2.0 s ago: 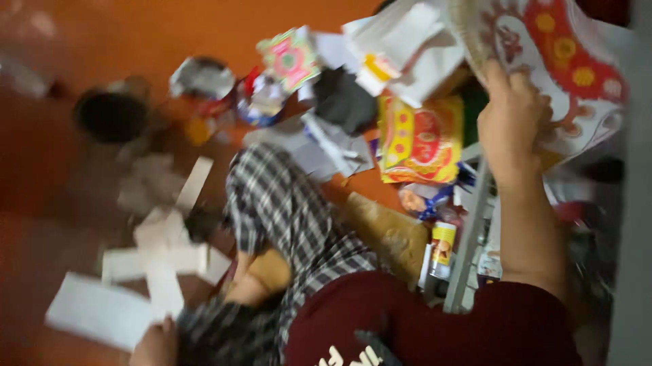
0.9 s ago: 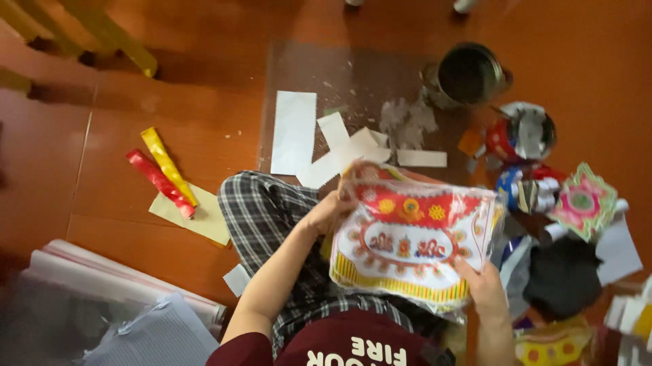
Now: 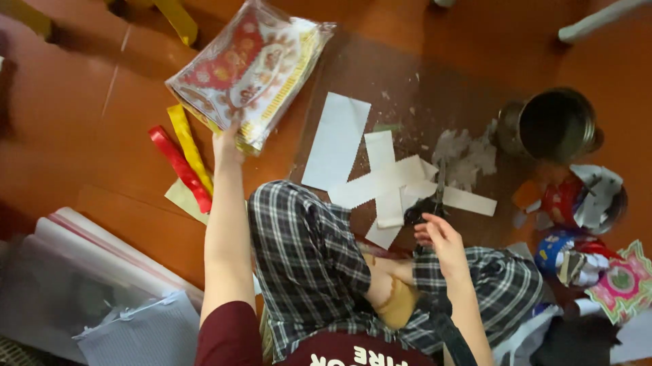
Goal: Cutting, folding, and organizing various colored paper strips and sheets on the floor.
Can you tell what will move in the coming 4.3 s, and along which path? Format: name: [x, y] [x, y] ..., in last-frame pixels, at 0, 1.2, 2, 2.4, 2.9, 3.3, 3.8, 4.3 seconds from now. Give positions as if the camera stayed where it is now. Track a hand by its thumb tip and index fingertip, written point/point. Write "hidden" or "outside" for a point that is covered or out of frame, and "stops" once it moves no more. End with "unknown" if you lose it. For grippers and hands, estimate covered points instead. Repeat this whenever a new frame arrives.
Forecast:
plastic pack of red and white decorative sheets: [250, 73] [262, 86] stops
bundle of yellow strips with white backs: [377, 183] [381, 183] [382, 184] [390, 183] [393, 178] [390, 183] [394, 146] [442, 231]
white paper strip: [469, 201] [469, 201] [453, 200] [507, 220] [507, 213] stops
serrated white-backed paper strip: hidden [416, 213] [416, 213] [416, 213] [416, 213] [409, 211] [470, 223] hidden
black-handled scissors: [428, 206] [510, 184] [520, 189] stops
left hand: [235, 121]/[226, 116] [380, 201]/[372, 184] [382, 187]/[376, 183] [395, 192]/[387, 186] [399, 187]/[386, 182] [387, 158]/[374, 136] [415, 150]/[411, 151] [456, 264]/[461, 264]
right hand: [429, 224]/[424, 216] [492, 177]/[499, 162] [470, 212]/[475, 200] [466, 203]/[472, 196] [441, 180]/[452, 164] [429, 185]/[431, 178] [485, 210]/[487, 205] [488, 284]/[487, 284]

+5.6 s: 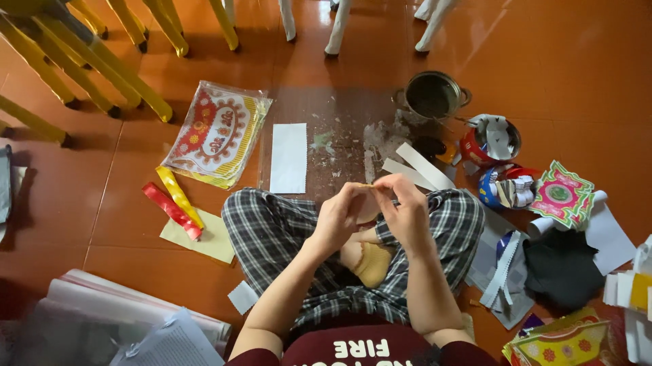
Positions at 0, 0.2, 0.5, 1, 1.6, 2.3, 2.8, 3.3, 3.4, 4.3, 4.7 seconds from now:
bundle of yellow strips with white backs: [368, 201] [358, 206] [363, 228] [373, 192] [363, 204] [356, 215] [363, 254] [356, 278] [354, 277] [355, 243] [352, 244]
left hand: [363, 197]/[366, 190] [363, 211]/[365, 186] [365, 246]/[374, 230] [321, 218]/[323, 207] [314, 212]/[317, 193] [308, 226]/[313, 205] [287, 297]/[312, 277] [364, 267]/[368, 278] [364, 269]/[367, 279] [358, 232]/[365, 245] [358, 230]/[362, 248]
right hand: [370, 187]/[370, 183] [369, 198]/[362, 196] [380, 198]/[366, 202] [431, 173]/[429, 173] [421, 184]/[422, 188] [409, 214]/[412, 207] [426, 235]/[420, 241] [416, 228]/[396, 240] [415, 227]/[396, 239] [350, 215]/[353, 223] [367, 189]/[372, 193]

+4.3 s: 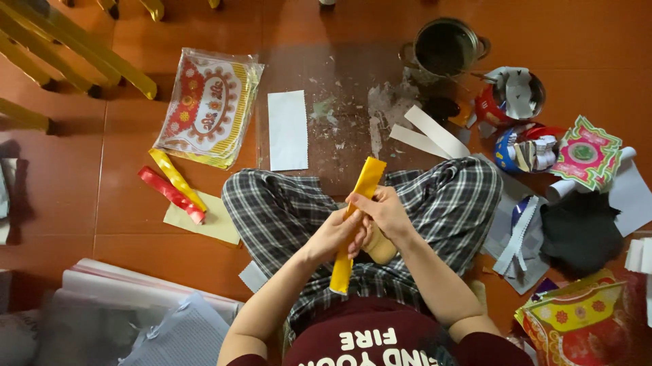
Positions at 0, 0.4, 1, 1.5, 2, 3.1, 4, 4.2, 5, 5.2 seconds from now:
white rectangular paper sheet: [287, 130] [287, 130] [287, 130] [287, 130] [287, 130] [287, 130] [287, 130] [287, 130] [286, 124] [300, 105]
bundle of yellow strips with white backs: [357, 222] [354, 224] [369, 181] [382, 153] [401, 152] [366, 170] [326, 168] [321, 162] [375, 95] [376, 106]
left hand: [360, 211]/[367, 223] [359, 209]/[364, 227] [361, 199]/[368, 210] [364, 196]/[370, 208] [355, 218]/[368, 227] [348, 198]/[361, 206] [313, 147]/[316, 140] [297, 129]/[303, 126] [278, 135]/[271, 131] [298, 126]/[288, 117]
right hand: [350, 194]/[354, 202] [367, 165]/[373, 168] [360, 168]/[361, 173] [355, 184]/[357, 188] [376, 169]/[377, 174] [412, 138]/[387, 126] [343, 178]/[338, 170] [342, 178]/[339, 178] [370, 134]/[370, 124] [348, 138]/[347, 133]

